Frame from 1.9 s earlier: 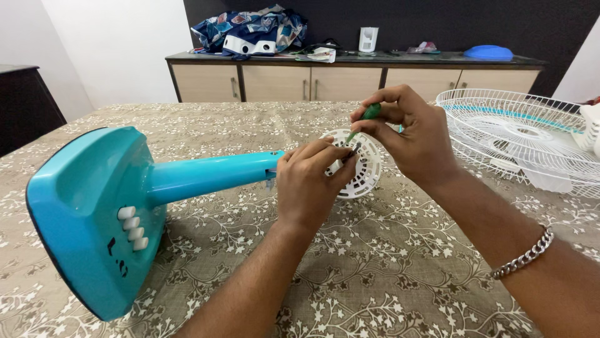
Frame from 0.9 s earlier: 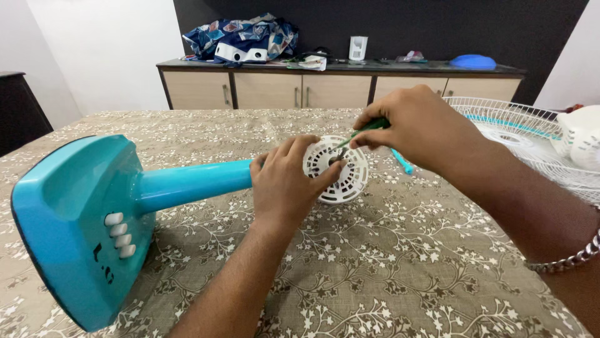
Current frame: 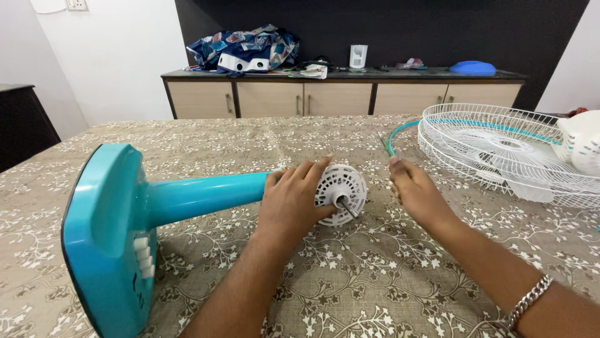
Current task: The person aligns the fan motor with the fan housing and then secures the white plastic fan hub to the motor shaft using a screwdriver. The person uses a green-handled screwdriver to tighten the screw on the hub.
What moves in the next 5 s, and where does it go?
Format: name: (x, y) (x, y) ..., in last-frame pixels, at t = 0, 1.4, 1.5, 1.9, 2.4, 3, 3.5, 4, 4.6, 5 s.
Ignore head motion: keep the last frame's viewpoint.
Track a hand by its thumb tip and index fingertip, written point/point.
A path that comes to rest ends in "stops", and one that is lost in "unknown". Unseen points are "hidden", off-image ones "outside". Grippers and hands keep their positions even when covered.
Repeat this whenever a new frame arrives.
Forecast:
green-handled screwdriver: (391, 158) (389, 165) (384, 153) (398, 112) (382, 152) (375, 156) (363, 147) (356, 147) (355, 154) (358, 155)
left hand: (333, 213)/(327, 160) (334, 180)/(332, 165) (331, 177)/(330, 164) (330, 178)/(328, 162) (331, 178)/(327, 163) stops
right hand: (388, 162)/(387, 180) (388, 162)/(376, 178) (387, 160)/(372, 167) (402, 106)/(390, 114) (387, 145)/(382, 146) (374, 152)/(372, 150) (353, 151)/(359, 133) (358, 148)/(348, 121) (353, 155)/(346, 140) (355, 154)/(349, 139)

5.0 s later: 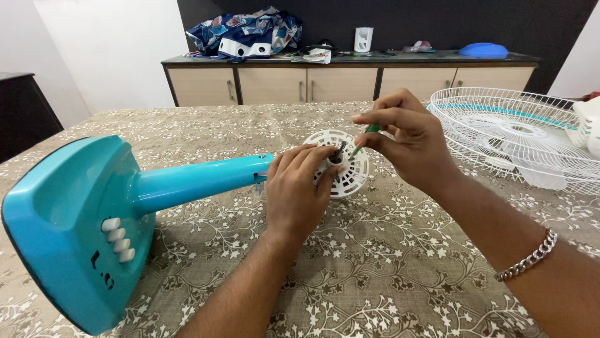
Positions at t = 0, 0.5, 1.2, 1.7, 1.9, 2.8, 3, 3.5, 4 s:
green-handled screwdriver: (365, 138) (363, 133) (363, 135) (360, 135) (360, 131) (362, 132) (364, 132) (369, 132) (373, 123)
right hand: (361, 137)/(355, 121) (372, 131)/(361, 107) (357, 145)/(352, 121) (360, 139)/(352, 118) (365, 132)/(354, 107) (369, 132)/(361, 112) (368, 137)/(368, 112) (364, 142)/(375, 115) (375, 113)/(384, 99)

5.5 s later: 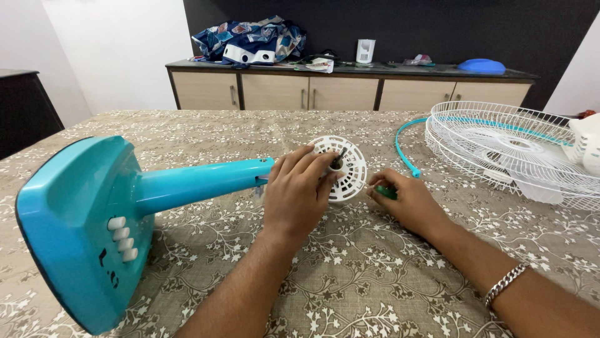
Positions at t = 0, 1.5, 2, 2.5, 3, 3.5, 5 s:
green-handled screwdriver: (382, 190) (383, 157) (380, 165) (376, 173) (377, 171) (365, 170) (382, 160)
right hand: (371, 195)/(374, 186) (371, 161)/(369, 156) (370, 171)/(367, 168) (366, 182)/(366, 173) (366, 181)/(366, 170) (353, 182)/(350, 170) (373, 168)/(380, 155)

